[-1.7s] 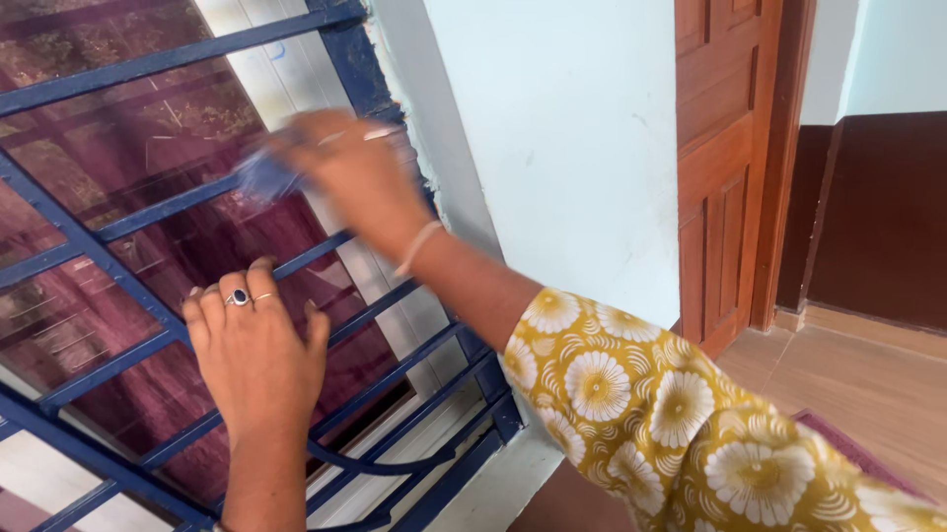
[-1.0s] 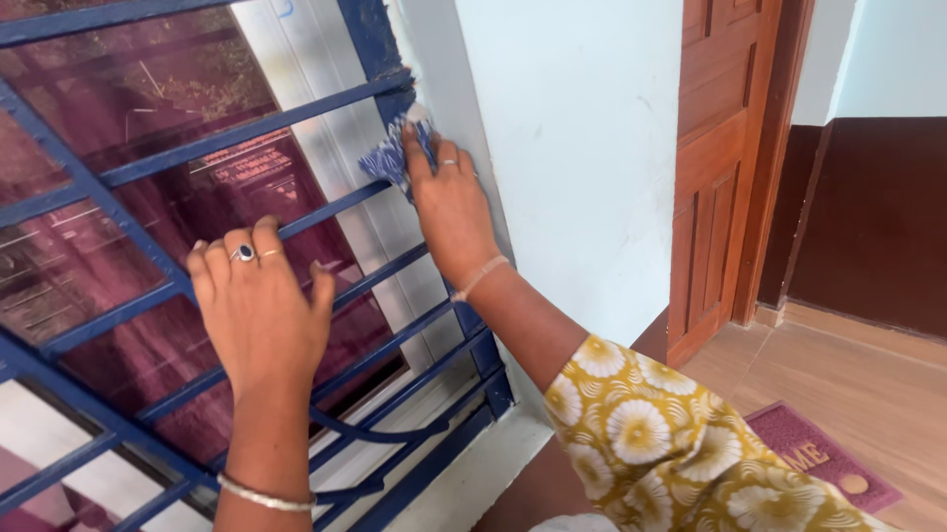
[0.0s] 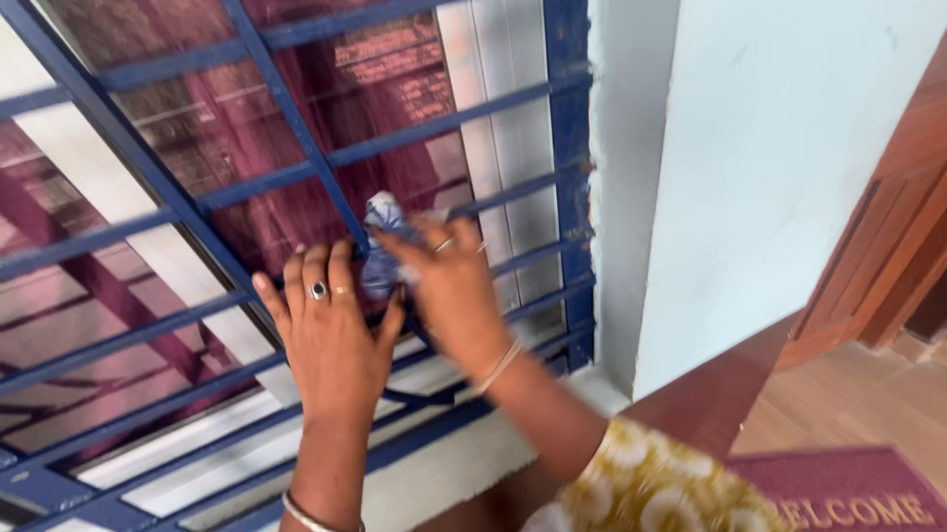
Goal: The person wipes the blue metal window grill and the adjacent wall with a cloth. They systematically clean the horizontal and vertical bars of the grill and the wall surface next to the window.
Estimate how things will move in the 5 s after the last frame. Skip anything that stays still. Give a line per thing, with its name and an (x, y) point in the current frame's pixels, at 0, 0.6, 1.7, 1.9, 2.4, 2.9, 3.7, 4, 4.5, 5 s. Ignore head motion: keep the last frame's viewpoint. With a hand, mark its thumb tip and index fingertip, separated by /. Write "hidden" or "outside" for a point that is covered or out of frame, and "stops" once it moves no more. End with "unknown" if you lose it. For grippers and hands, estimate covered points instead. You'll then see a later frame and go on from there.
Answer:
blue and white patterned cloth: (385, 247) (349, 257) (577, 180) (589, 179) (580, 151) (600, 215) (461, 290) (388, 299) (390, 303) (223, 272)
left hand: (399, 298)/(340, 243) (391, 308)/(317, 233) (501, 267)/(477, 206) (502, 267)/(481, 203) (506, 257)/(477, 207) (507, 301)/(477, 229) (442, 353)/(396, 306) (411, 365)/(349, 308) (390, 373)/(352, 310) (201, 332)/(190, 288)
right hand: (425, 278)/(382, 225) (365, 250)/(349, 215) (597, 228)/(590, 186) (602, 229)/(600, 172) (603, 192)/(602, 137) (605, 264)/(597, 223) (498, 321)/(489, 304) (384, 331)/(389, 292) (392, 325)/(400, 292) (211, 332)/(206, 265)

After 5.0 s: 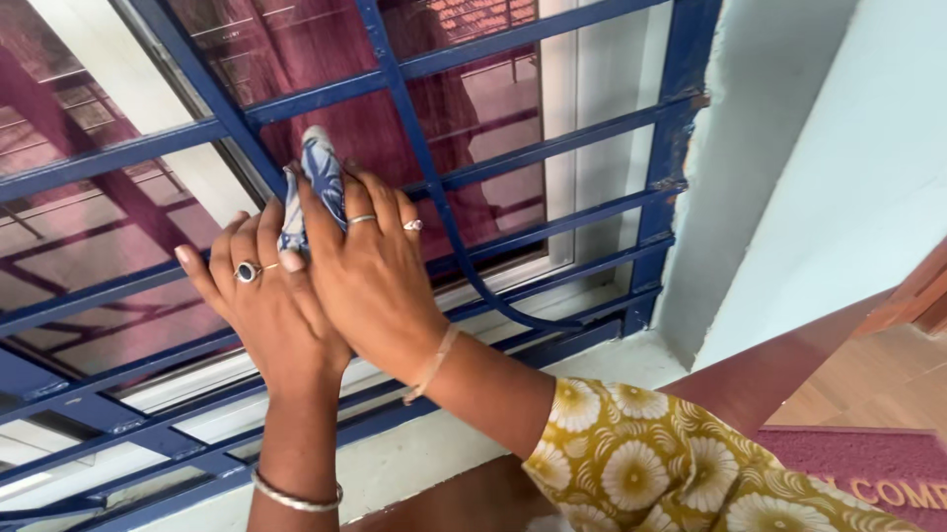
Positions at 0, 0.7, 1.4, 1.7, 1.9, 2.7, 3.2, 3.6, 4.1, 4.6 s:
blue and white patterned cloth: (315, 180) (330, 200) (319, 280) (340, 292) (406, 287) (378, 235) (311, 331) (110, 378) (44, 490) (127, 410)
left hand: (292, 243)/(277, 195) (314, 268)/(270, 212) (318, 287)/(207, 223) (311, 337)/(266, 286) (313, 346)/(271, 288) (310, 338)/(276, 287) (283, 381)/(213, 338) (130, 436)/outside (95, 448)/(12, 435) (169, 461)/(7, 447)
right hand: (300, 244)/(299, 171) (339, 248)/(309, 204) (333, 319)/(307, 297) (352, 326)/(321, 295) (415, 329)/(398, 305) (389, 272)/(380, 255) (331, 370)/(293, 335) (117, 431)/(97, 385) (102, 507)/(65, 489) (156, 472)/(130, 459)

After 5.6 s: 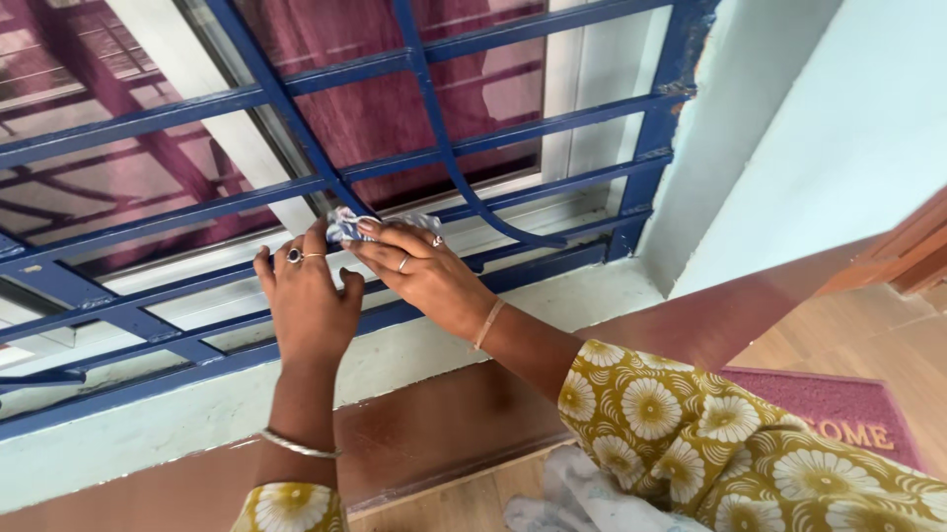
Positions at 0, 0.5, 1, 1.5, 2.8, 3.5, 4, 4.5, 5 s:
blue and white patterned cloth: (367, 226) (334, 206) (460, 209) (530, 223) (415, 220) (431, 243) (477, 200) (484, 263) (524, 296)
left hand: (348, 273)/(320, 222) (352, 268)/(314, 229) (404, 263)/(388, 216) (479, 242)/(460, 199) (406, 270)/(355, 241) (424, 279)/(367, 234) (480, 253)/(460, 199) (481, 313)/(465, 260) (518, 322)/(503, 257)
right hand: (386, 278)/(353, 253) (367, 260)/(327, 230) (481, 250)/(462, 236) (551, 259)/(522, 242) (429, 261)/(406, 217) (436, 270)/(413, 239) (483, 219)/(487, 171) (483, 280)/(467, 250) (541, 296)/(518, 259)

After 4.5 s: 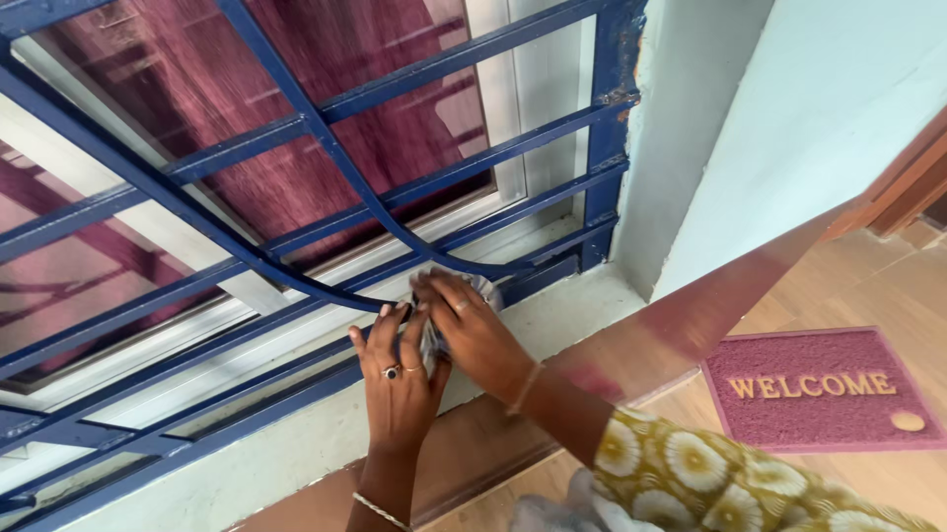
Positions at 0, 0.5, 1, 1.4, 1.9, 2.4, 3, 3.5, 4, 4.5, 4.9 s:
blue and white patterned cloth: (440, 307) (485, 337) (499, 267) (472, 257) (567, 258) (621, 241) (639, 220) (632, 174) (617, 243) outside outside
left hand: (445, 357)/(420, 307) (483, 363)/(457, 300) (511, 320)/(483, 296) (508, 308)/(485, 290) (516, 307)/(487, 282) (619, 272)/(635, 234) (606, 266)/(620, 180) (616, 265)/(606, 193) (612, 278)/(616, 180) (675, 71)/outside unknown
right hand: (440, 325)/(419, 297) (502, 333)/(474, 299) (501, 265)/(510, 257) (486, 252)/(484, 243) (562, 253)/(548, 237) (592, 276)/(591, 251) (652, 258)/(663, 198) (656, 197)/(671, 133) (623, 281)/(627, 254) (723, 40)/outside outside

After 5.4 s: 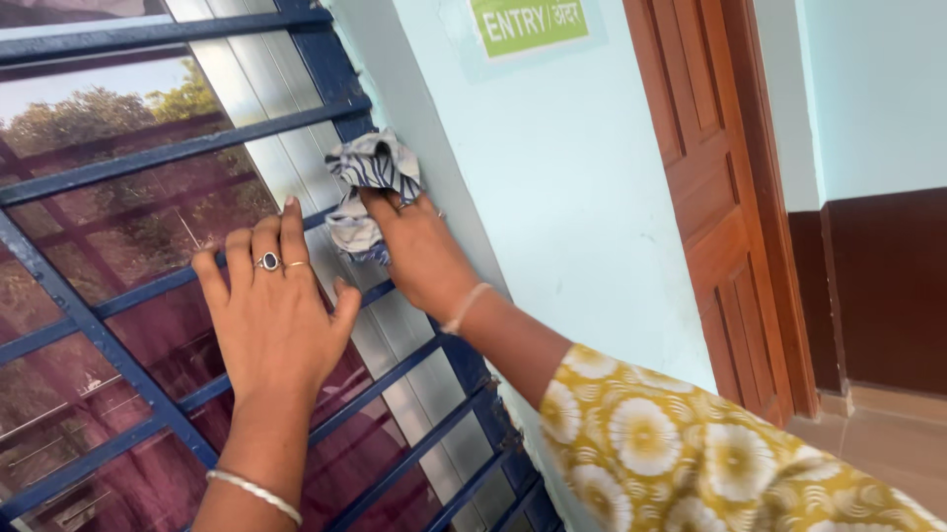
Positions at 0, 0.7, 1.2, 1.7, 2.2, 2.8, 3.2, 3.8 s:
blue and white patterned cloth: (368, 189) (358, 157) (389, 211) (394, 201) (400, 244) (142, 175) (70, 206) (72, 206)
left hand: (343, 281)/(283, 206) (321, 274)/(276, 223) (312, 270)/(272, 218) (309, 270)/(276, 210) (323, 275)/(277, 204) (54, 273)/outside (65, 287)/outside (55, 281)/outside
right hand: (399, 243)/(365, 191) (327, 210)/(351, 120) (409, 243)/(402, 228) (401, 255)/(380, 218) (425, 285)/(411, 273) (168, 231)/(145, 174) (130, 237)/(74, 174) (167, 225)/(74, 188)

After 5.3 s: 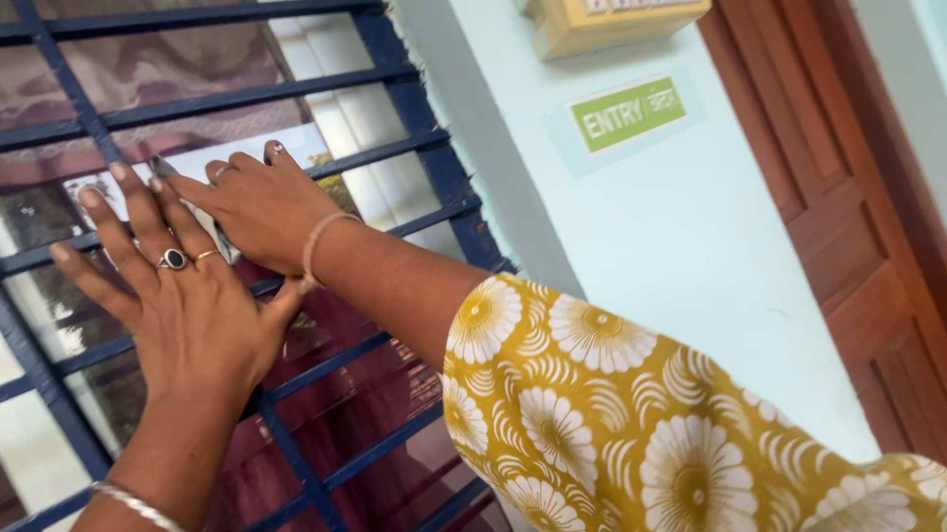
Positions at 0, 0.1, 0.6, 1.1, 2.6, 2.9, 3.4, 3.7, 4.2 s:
blue and white patterned cloth: (207, 219) (239, 207) (428, 134) (409, 82) (458, 201) (425, 248) outside outside outside
left hand: (315, 274)/(156, 177) (338, 268)/(217, 161) (409, 227)/(329, 125) (408, 209)/(324, 132) (361, 274)/(316, 227) (343, 281)/(309, 212) outside outside outside
right hand: (227, 217)/(167, 169) (274, 210)/(215, 156) (461, 151)/(451, 133) (431, 100)/(418, 78) (482, 227)/(472, 216) (439, 265)/(435, 247) outside outside outside

